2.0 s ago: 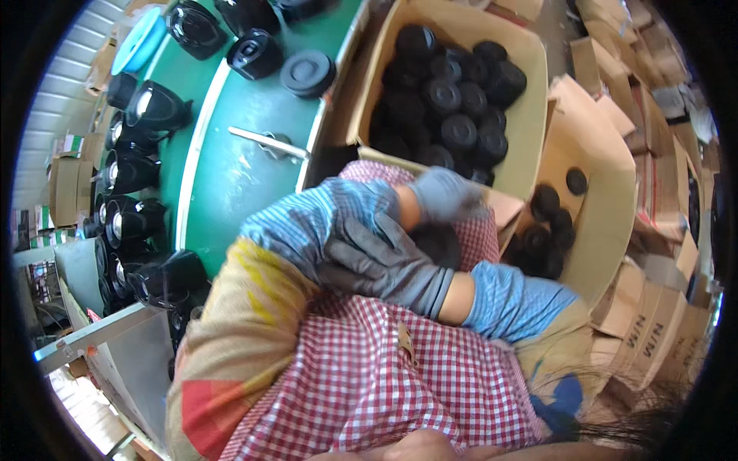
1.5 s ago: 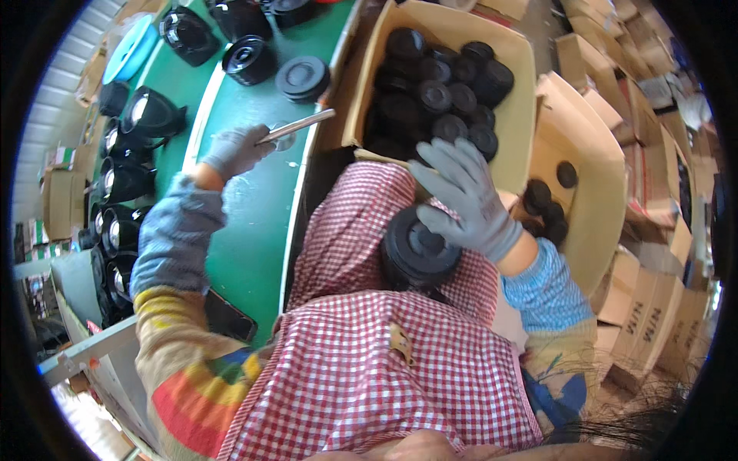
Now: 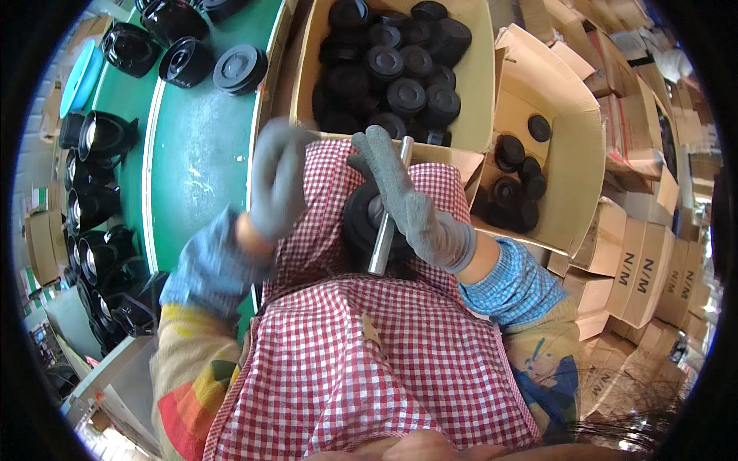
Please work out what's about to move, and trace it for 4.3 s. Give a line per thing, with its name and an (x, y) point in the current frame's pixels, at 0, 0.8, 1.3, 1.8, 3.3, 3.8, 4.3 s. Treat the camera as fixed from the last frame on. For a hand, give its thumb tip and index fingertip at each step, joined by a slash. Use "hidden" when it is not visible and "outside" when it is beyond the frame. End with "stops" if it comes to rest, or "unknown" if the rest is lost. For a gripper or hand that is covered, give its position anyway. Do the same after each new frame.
metal T-handle socket wrench: (386, 216) (390, 219) (393, 214) (386, 194) (226, 147) stops
black thermos jug: (375, 248) (375, 248) (375, 248) (375, 248) (126, 73) (122, 62) (128, 60)
left hand: (373, 210)/(386, 177) (352, 250)/(380, 201) (383, 198)/(365, 198) (396, 137)/(408, 113) (142, 77)/(141, 83) (137, 65)/(135, 71) (110, 140)/(94, 135)
right hand: (402, 194)/(365, 141) (395, 206)/(406, 189) (415, 226)/(405, 197) (392, 211)/(382, 185) (301, 142)/(298, 112) (369, 148)/(369, 128) (367, 148)/(366, 131)

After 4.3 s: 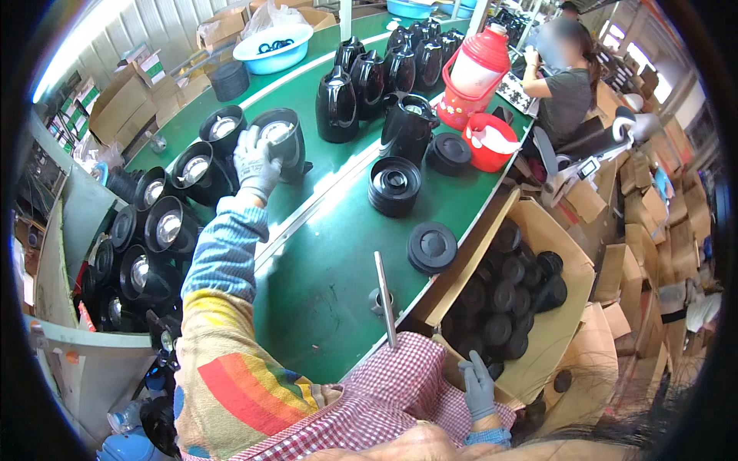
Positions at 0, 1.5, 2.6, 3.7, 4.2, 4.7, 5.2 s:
black thermos jug: (279, 144) (444, 425) (444, 449) (460, 460) (453, 459) (449, 455) (419, 444)
round black base cap: (432, 245) (437, 242) (481, 443) (480, 442) (475, 441) (472, 439) (466, 436)
left hand: (276, 160)/(269, 137) (424, 264)/(434, 230) (479, 415)/(477, 419) (470, 433)/(499, 398) (463, 445)/(489, 400) (460, 435)/(488, 392) (489, 407)/(482, 398)
right hand: (467, 369)/(471, 353) (534, 390)/(527, 374) (477, 454)/(479, 437) (504, 433)/(507, 407) (465, 454)/(473, 426) (465, 451)/(476, 419) outside/(442, 425)

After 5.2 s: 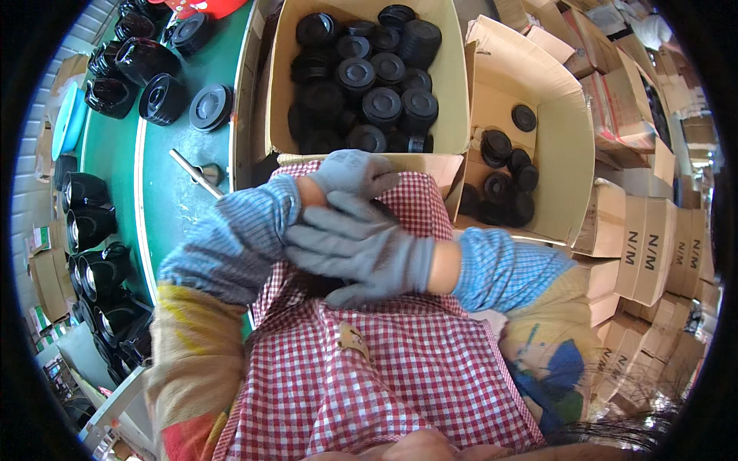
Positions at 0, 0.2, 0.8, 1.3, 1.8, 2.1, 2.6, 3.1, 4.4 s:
metal T-handle socket wrench: (204, 175) (204, 175) (204, 175) (204, 175) (204, 175) (214, 174) (359, 228) (367, 222) (352, 213)
black thermos jug: (329, 280) (327, 283) (356, 265) (354, 269) (366, 263) stops
left hand: (394, 185)/(385, 181) (394, 199)/(390, 191) (397, 219)/(403, 201) (374, 211)/(386, 218) (183, 173)/(197, 142) (210, 180)/(202, 179) (345, 229)/(335, 219) (358, 236)/(347, 232) (391, 300)/(410, 279)
right hand: (345, 300)/(301, 246) (342, 295)/(303, 253) (361, 272)/(323, 247) (375, 273)/(329, 250) (417, 185)/(412, 150) (368, 191)/(357, 140) (388, 211)/(368, 186) (388, 210)/(366, 199) (364, 235)/(326, 196)

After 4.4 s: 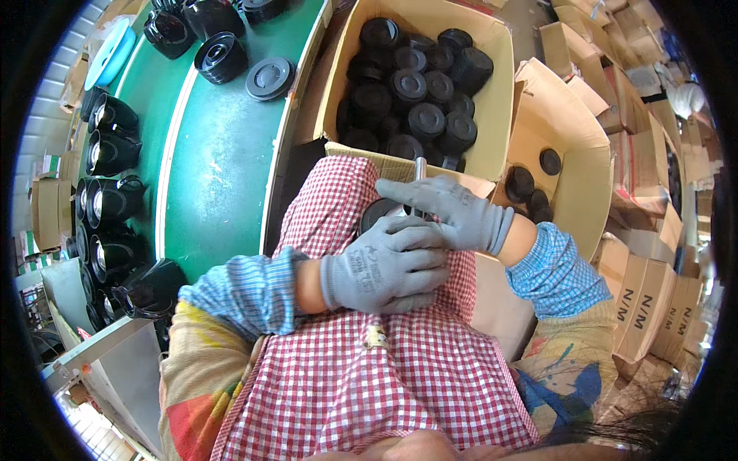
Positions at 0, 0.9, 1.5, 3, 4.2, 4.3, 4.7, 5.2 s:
metal T-handle socket wrench: (413, 205) (412, 220) (403, 214) (243, 148) (239, 156) stops
black thermos jug: (375, 221) (375, 221) (375, 221) (153, 153) (152, 56) stops
black thermos jug: (114, 115) (114, 115) (114, 115) (114, 115) (111, 101) (100, 98) (170, 32) (392, 250)
left hand: (420, 295)/(444, 278) (396, 216)/(372, 218) (395, 176)/(375, 188) (162, 180)/(158, 173) (112, 103)/(110, 96) (103, 101)/(99, 92) (156, 82)/(147, 66) (364, 276)/(377, 261)
right hand: (406, 231)/(380, 188) (428, 242)/(401, 200) (409, 239)/(407, 202) (253, 160)/(258, 134) (447, 192)/(450, 180) (449, 194)/(454, 181) (437, 176)/(439, 152) (402, 219)/(399, 190)

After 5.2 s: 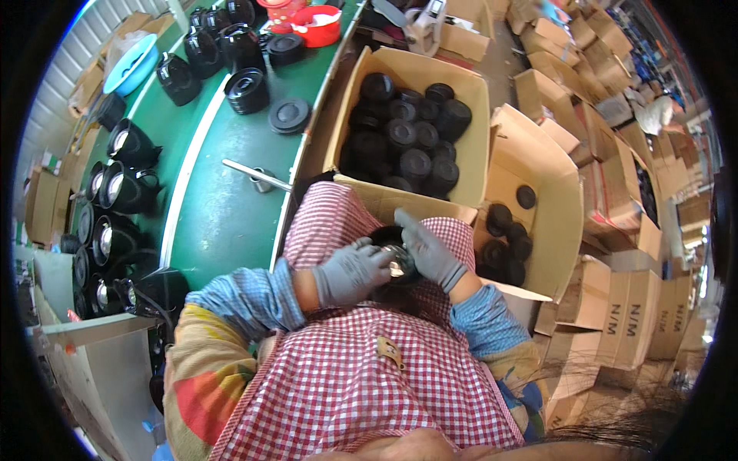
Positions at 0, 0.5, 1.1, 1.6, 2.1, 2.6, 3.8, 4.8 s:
round black base cap: (289, 114) (291, 116) (371, 158) (417, 205) (277, 109) (228, 92) stops
stack of black base caps: hidden hidden hidden (414, 164) (414, 164) (414, 164) (422, 161) (288, 132)
left hand: (372, 286)/(383, 272) (304, 133)/(290, 107) (327, 144)/(355, 148) (389, 184)/(411, 186) (254, 93)/(273, 94) (293, 136)/(287, 112) (308, 161)/(299, 127) (260, 127)/(257, 124)
right hand: (403, 235)/(399, 212) (430, 217)/(424, 201) (431, 161)/(414, 147) (450, 201)/(431, 189) (476, 201)/(462, 196) (429, 163)/(428, 172) (437, 162)/(432, 163) (298, 118)/(310, 120)

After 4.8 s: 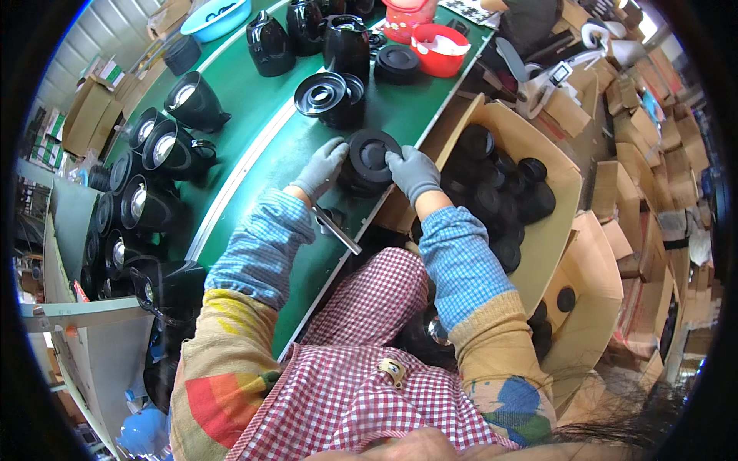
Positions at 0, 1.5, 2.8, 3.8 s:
black thermos jug: (431, 334) (433, 359) (433, 371) (438, 367)
left hand: (344, 146)/(341, 137) (450, 329)/(460, 329) (448, 349)/(467, 291) (447, 319)/(455, 289)
right hand: (389, 153)/(400, 157) (464, 341)/(467, 344) (451, 363)/(454, 332) (446, 377)/(462, 325)

